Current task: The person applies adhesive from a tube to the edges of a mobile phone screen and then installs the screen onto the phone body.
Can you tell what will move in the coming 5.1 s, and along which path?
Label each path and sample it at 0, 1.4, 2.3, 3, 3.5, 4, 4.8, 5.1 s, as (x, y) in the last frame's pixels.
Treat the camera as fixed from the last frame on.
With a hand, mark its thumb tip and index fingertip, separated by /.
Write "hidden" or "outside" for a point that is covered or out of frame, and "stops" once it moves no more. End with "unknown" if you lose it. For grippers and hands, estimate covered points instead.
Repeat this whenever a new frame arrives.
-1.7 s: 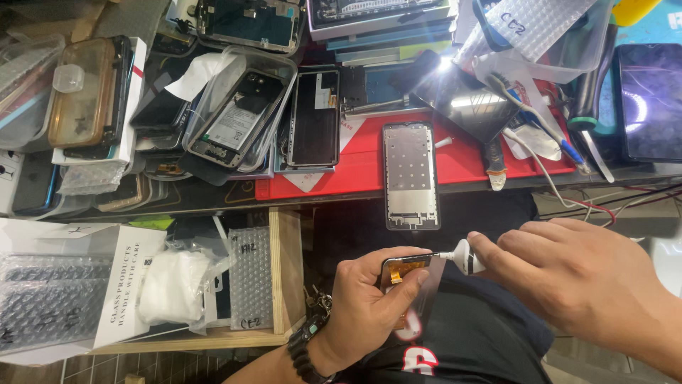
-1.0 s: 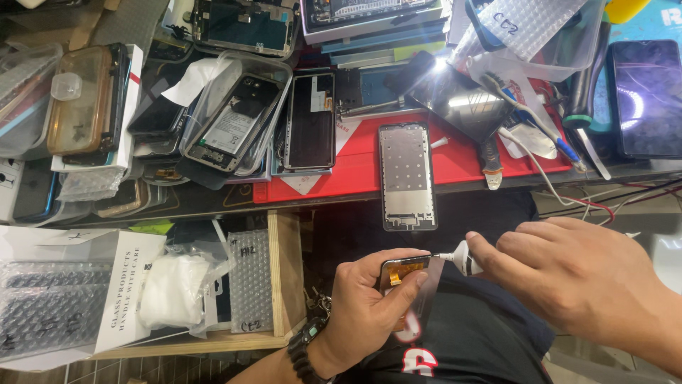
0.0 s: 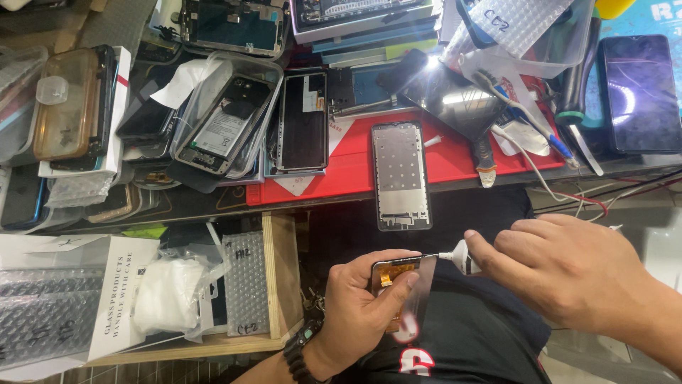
left hand: (413, 276)/(420, 260) (414, 284)/(416, 259) (405, 279)/(409, 249) (407, 278)/(407, 247) (410, 280)/(404, 246) (411, 280)/(401, 247) (412, 280)/(395, 247) (411, 278)/(392, 248)
right hand: (501, 273)/(472, 236) (495, 276)/(469, 237) (480, 269)/(470, 234) (479, 265)/(467, 230) (476, 266)/(465, 233) (471, 266)/(461, 236) (470, 273)/(460, 243) (469, 275)/(459, 245)

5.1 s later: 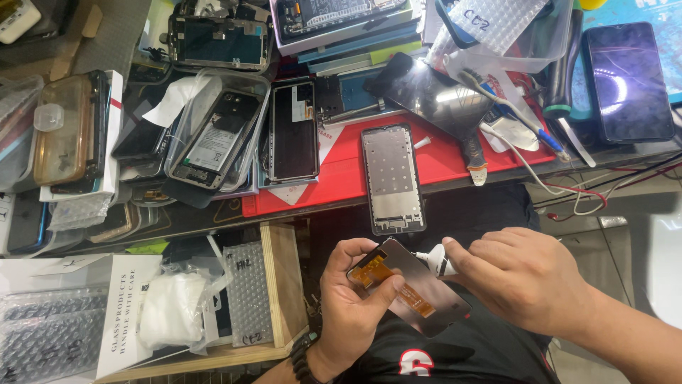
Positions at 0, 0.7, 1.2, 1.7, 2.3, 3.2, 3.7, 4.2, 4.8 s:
phone screen with orange flex cable: (408, 287) (401, 285) (397, 283) (390, 281) (386, 278) (373, 275) (364, 271) stops
black adhesive tube with white nozzle: (442, 260) (441, 264) (442, 268) (442, 270) (443, 272) (443, 276) (444, 279) (443, 278) (451, 277)
left hand: (401, 280)/(381, 251) (392, 277)/(372, 247) (384, 274)/(363, 245) (376, 270)/(354, 242) (370, 267)/(350, 241) (353, 261)/(331, 234) (344, 258)/(319, 231) stops
right hand: (457, 273)/(445, 244) (457, 280)/(446, 248) (466, 282)/(449, 251) (470, 288)/(451, 254) (472, 289)/(450, 257) (464, 293)/(449, 259) (468, 295)/(450, 261) (471, 293)/(449, 260) (482, 295)/(461, 261)

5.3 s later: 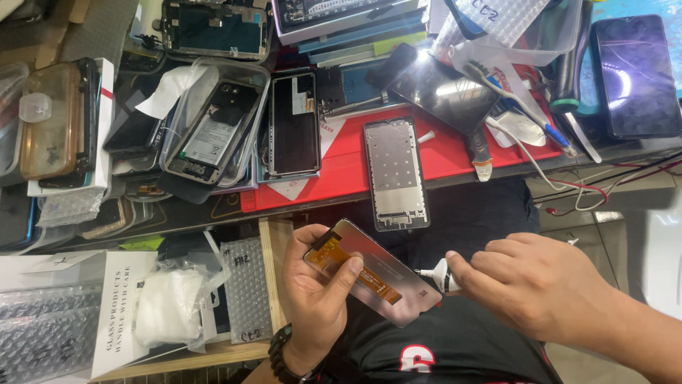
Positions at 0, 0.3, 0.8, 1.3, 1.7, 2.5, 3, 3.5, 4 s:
phone screen with orange flex cable: (372, 272) (370, 272) (366, 269) (362, 266) (359, 264) (354, 260) (357, 247) stops
black adhesive tube with white nozzle: (447, 275) (446, 277) (449, 279) (453, 281) (455, 283) (459, 285) (465, 270) stops
left hand: (355, 259)/(332, 233) (352, 260)/(330, 234) (346, 256)/(324, 230) (341, 253)/(317, 227) (337, 250)/(314, 224) (330, 246)/(305, 219) (328, 229)/(304, 203) stops
right hand: (476, 293)/(453, 258) (476, 294)/(451, 259) (474, 299)/(450, 261) (490, 301)/(457, 263) (491, 305)/(462, 266) (499, 308)/(468, 269) (495, 290)/(475, 253) (493, 289)/(474, 252) (487, 291)/(471, 252)

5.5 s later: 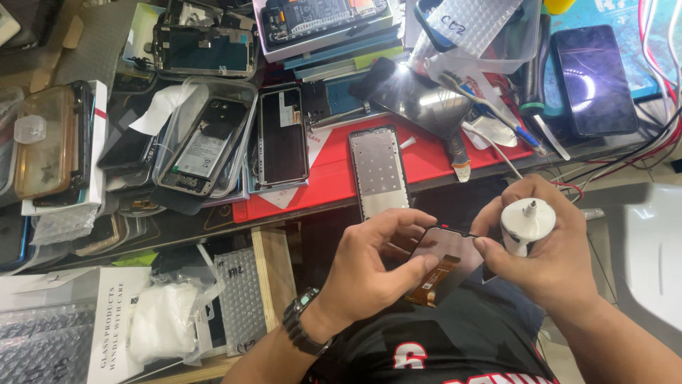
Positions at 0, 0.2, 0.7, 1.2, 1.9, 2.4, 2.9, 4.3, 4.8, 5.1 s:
phone screen with orange flex cable: (442, 265) (445, 266) (430, 262) (422, 263) (411, 254) (409, 260) (412, 258) (416, 267) stops
black adhesive tube with white nozzle: (522, 229) (522, 227) (565, 228) (577, 230) (574, 233) (572, 235) (593, 286) (481, 226) (471, 231) (469, 231)
left hand: (429, 261)/(431, 222) (436, 252)/(437, 227) (413, 240)/(412, 215) (406, 241)/(407, 219) (401, 243)/(397, 223) (401, 245)/(395, 221) (400, 242)/(396, 219) (405, 255)/(411, 237) stops
right hand: (479, 243)/(503, 205) (480, 240)/(503, 201) (517, 233)/(553, 213) (528, 235)/(566, 222) (526, 239)/(561, 227) (523, 239)/(559, 227) (644, 254)/(597, 222) (502, 239)/(494, 210) (496, 237)/(477, 215) (496, 241)/(476, 216)

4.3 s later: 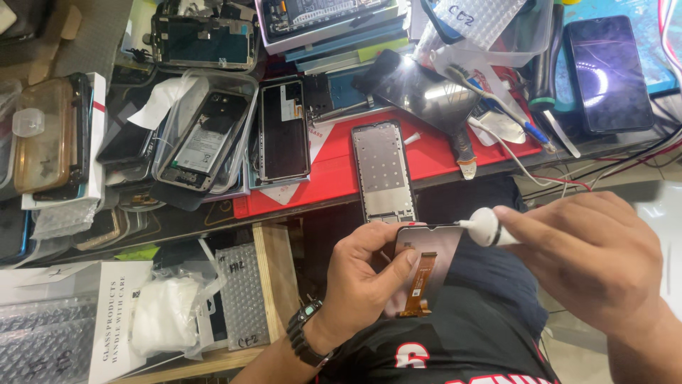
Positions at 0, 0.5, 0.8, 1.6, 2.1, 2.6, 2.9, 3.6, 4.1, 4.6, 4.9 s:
phone screen with orange flex cable: (423, 269) (424, 273) (424, 273) (427, 275) (426, 275) (420, 272) (417, 270) (423, 269) (435, 265) stops
black adhesive tube with white nozzle: (492, 228) (482, 234) (479, 234) (481, 242) (487, 241) (489, 239) (491, 237) (491, 235) (485, 233) (480, 237) (476, 239)
left hand: (412, 256)/(419, 238) (414, 257)/(423, 239) (416, 257)/(424, 239) (416, 259)/(425, 242) (413, 260)/(423, 245) (410, 257)/(416, 241) (407, 255)/(411, 237) (412, 255)/(412, 229) (417, 257)/(410, 232) (416, 260)/(405, 234) (415, 259)/(404, 233)
right hand: (513, 243)/(507, 213) (508, 240)/(489, 218) (507, 244)/(487, 218) (506, 258)/(491, 227) (509, 258)/(495, 226) (513, 256)/(498, 225) (510, 252)/(499, 223) (513, 246)/(504, 219) (505, 243)/(497, 218) (502, 243)/(494, 221) (497, 247)/(489, 225)

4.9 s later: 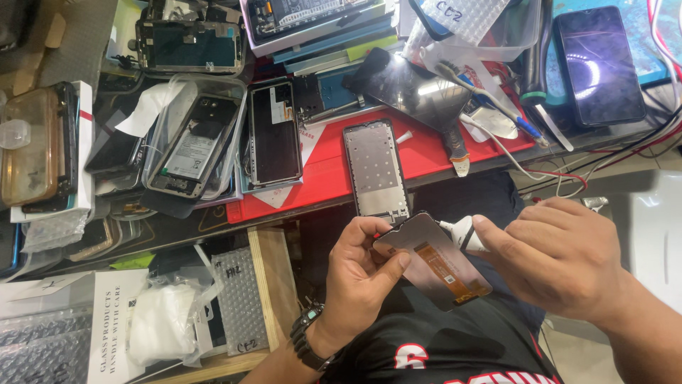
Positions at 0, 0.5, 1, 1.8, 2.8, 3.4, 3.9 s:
phone screen with orange flex cable: (432, 260) (427, 256) (418, 253) (405, 250) (392, 246) (385, 243) (378, 239)
black adhesive tube with white nozzle: (467, 235) (465, 237) (462, 240) (458, 246) (459, 253) (463, 257) (465, 259)
left hand: (407, 257)/(395, 232) (398, 253)/(385, 228) (388, 249)/(374, 226) (374, 244)/(361, 221) (359, 241)/(344, 216) (351, 238)/(335, 211) (342, 234)/(326, 210)
right hand: (488, 242)/(479, 221) (490, 247)/(474, 223) (483, 250)/(470, 226) (480, 258)/(466, 231) (483, 272)/(465, 240) (484, 273)/(469, 246) (487, 280)/(471, 250)

